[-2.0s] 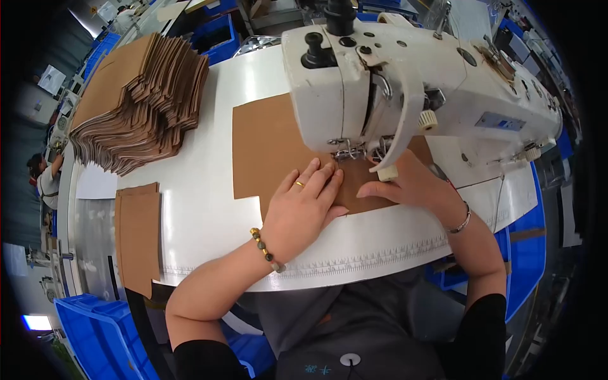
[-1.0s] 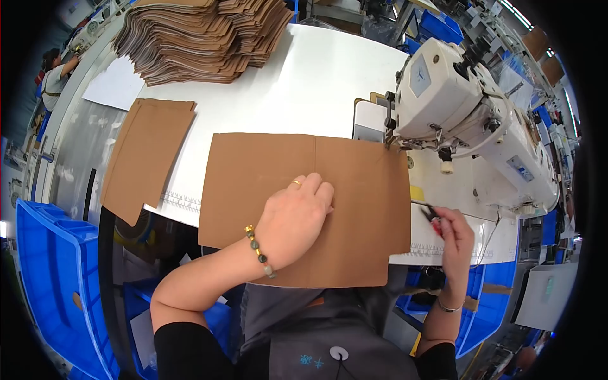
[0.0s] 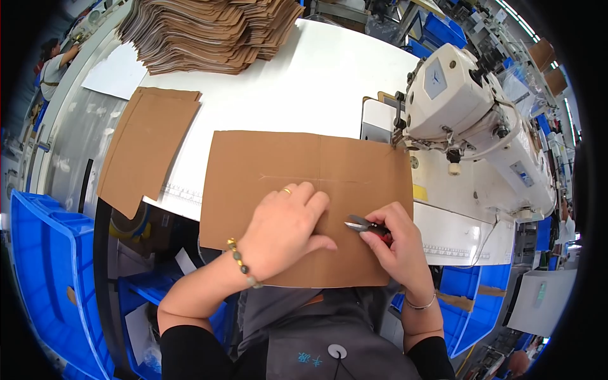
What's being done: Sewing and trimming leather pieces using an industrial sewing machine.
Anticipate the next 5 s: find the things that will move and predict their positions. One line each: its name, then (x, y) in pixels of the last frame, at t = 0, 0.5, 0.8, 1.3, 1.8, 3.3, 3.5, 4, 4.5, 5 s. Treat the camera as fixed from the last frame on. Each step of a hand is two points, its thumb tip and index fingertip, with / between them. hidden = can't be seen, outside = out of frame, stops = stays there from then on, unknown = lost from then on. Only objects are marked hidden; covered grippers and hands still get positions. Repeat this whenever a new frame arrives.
brown leather panel: (311, 206) (311, 206) (311, 206) (312, 206) (313, 200) (108, 135) (118, 142) (162, 127) stops
red and black thread snips: (369, 227) (350, 230) (332, 227) (332, 226) (453, 217) (444, 219) stops
left hand: (329, 232)/(318, 213) (314, 210)/(315, 198) (314, 212)/(317, 199) (313, 212)/(318, 200) (207, 239)/(205, 235) (55, 130)/(61, 131) (66, 141)/(72, 142) (108, 65)/(100, 61) outside outside
right hand: (365, 234)/(371, 221) (350, 237)/(354, 225) (336, 235)/(341, 227) (336, 234)/(340, 226) (451, 220)/(451, 216) (443, 222)/(445, 216) stops

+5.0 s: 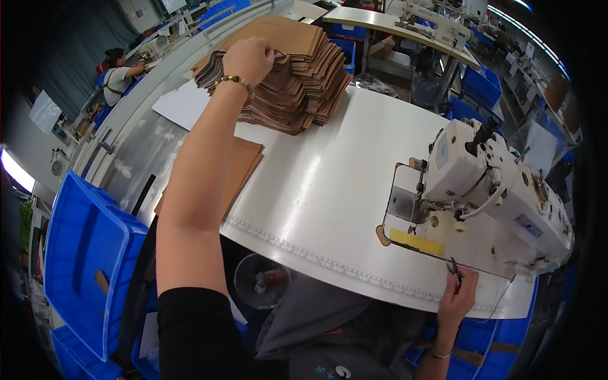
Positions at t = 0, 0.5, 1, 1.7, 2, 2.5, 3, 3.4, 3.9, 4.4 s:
brown leather panel: (277, 36) (265, 27) (333, 171) (335, 211) (367, 213) (395, 212) (398, 201) (396, 200) stops
red and black thread snips: (455, 273) (454, 273) (470, 276) stops
left hand: (270, 50)/(267, 50) (259, 39)/(259, 42) (334, 243)/(337, 240) (345, 289)/(358, 254) (352, 284)/(367, 248) (388, 274)/(396, 235) (402, 271)/(407, 233) (407, 269)/(410, 232) stops
right hand: (454, 275)/(459, 270) (452, 276)/(457, 270) (424, 278)/(434, 259) (412, 242)/(410, 217) (438, 256)/(437, 234) (474, 254)/(471, 229) unknown

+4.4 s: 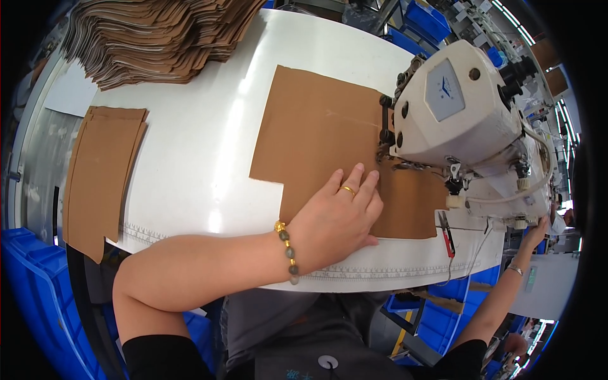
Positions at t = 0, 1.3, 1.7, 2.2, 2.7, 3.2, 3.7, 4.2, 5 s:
brown leather panel: (340, 152) (323, 158) (321, 157) (316, 158) (319, 156) (322, 153) (324, 152) (324, 151) (285, 211)
left hand: (373, 240)/(371, 191) (354, 225)/(364, 188) (355, 225)/(365, 188) unknown
right hand: (545, 215)/(543, 210) (393, 173)/(392, 174) (379, 194)/(389, 173) (373, 196)/(390, 174) (373, 194)/(388, 166) (376, 193)/(389, 165) (379, 188)/(391, 162) (382, 189)/(391, 179) (446, 237)/(452, 226)

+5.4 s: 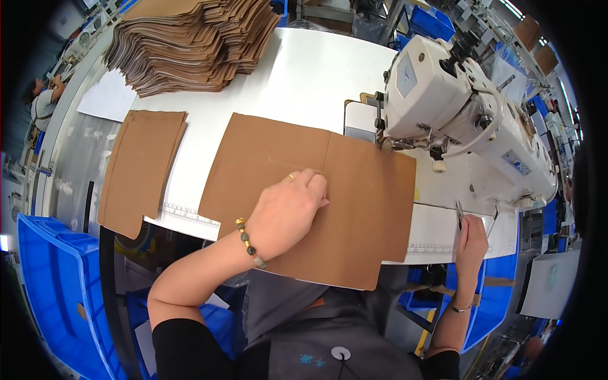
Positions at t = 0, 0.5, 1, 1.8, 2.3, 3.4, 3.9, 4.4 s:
brown leather panel: (313, 198) (315, 196) (317, 193) (317, 195) (317, 195) (124, 159) (135, 170) (135, 170)
red and black thread snips: (461, 216) (349, 219) (327, 215) (454, 223) (454, 222) (444, 223) (454, 215) (455, 211)
left hand: (322, 202)/(315, 195) (315, 197)/(315, 182) (316, 199)/(312, 192) (221, 259)/(221, 258) (213, 252)/(210, 250) (63, 178)/(67, 168) (94, 184)/(84, 185) (306, 366)/(268, 368)
right hand: (464, 222)/(465, 217) (350, 225)/(356, 214) (334, 221)/(337, 214) (451, 226)/(454, 218) (451, 223)/(455, 215) (443, 224)/(445, 216) (454, 217)/(458, 210) (456, 215)/(459, 205)

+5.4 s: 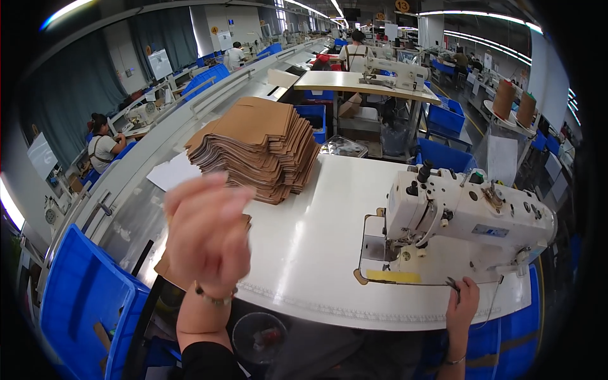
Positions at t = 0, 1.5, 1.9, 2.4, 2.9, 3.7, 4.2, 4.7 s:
brown leather panel: (249, 120) (301, 218) (319, 258) (363, 263) (375, 256) (368, 248) stops
left hand: (243, 213)/(236, 205) (307, 270)/(307, 267) (320, 321)/(321, 308) (351, 315)/(362, 284) (375, 300)/(383, 272) (384, 300)/(389, 270) stops
right hand: (454, 293)/(459, 284) (416, 308)/(425, 291) (374, 293)/(371, 275) (432, 279)/(424, 266) (455, 267)/(449, 254) (572, 223)/(569, 221) (569, 231)/(566, 230) (570, 231)/(567, 229)

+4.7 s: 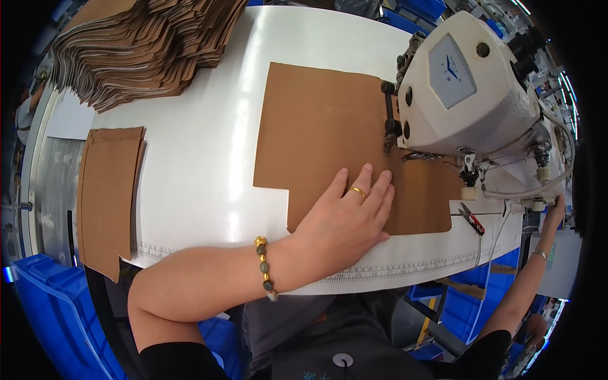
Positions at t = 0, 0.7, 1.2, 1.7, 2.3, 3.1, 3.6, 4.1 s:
brown leather panel: (350, 150) (349, 149) (349, 150) (360, 154) (363, 166) (356, 166) (361, 165) (362, 163)
left hand: (383, 233)/(388, 187) (382, 233)/(387, 187) (382, 233)/(388, 187) (374, 230)/(383, 188) (364, 226)/(380, 187) stops
right hand: (562, 192)/(558, 185) (562, 192)/(559, 184) (562, 193)/(558, 185) (556, 215)/(555, 207) (401, 177)/(412, 182) (381, 204)/(395, 161) (382, 202)/(415, 172) (381, 201)/(420, 176)

